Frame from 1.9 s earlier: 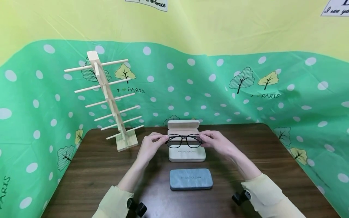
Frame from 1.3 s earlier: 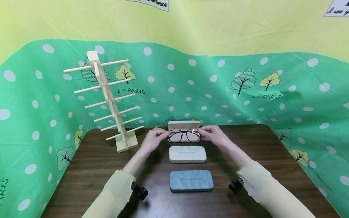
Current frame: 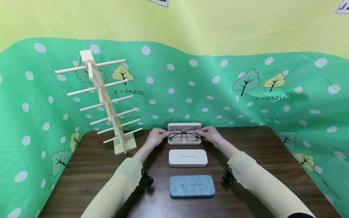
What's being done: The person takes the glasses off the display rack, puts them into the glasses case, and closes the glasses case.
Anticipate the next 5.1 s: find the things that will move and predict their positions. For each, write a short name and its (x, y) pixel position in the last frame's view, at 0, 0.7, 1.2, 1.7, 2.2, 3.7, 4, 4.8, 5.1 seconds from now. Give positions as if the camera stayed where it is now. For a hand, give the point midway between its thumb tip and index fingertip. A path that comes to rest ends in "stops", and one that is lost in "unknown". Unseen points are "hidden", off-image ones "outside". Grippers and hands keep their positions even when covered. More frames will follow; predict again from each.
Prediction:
left hand: (174, 134) (175, 134) (175, 134) (172, 129) (175, 127) (178, 129) stops
right hand: (202, 133) (201, 133) (202, 134) (204, 132) (206, 126) (202, 127) stops

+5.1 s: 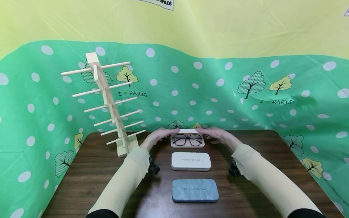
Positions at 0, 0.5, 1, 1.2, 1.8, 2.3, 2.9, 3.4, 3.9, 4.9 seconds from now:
left hand: (180, 132) (181, 133) (180, 134) (180, 133) (180, 134) (180, 134) (180, 136) (181, 140) stops
right hand: (205, 131) (206, 132) (206, 133) (206, 133) (205, 134) (204, 135) (205, 136) (204, 140) stops

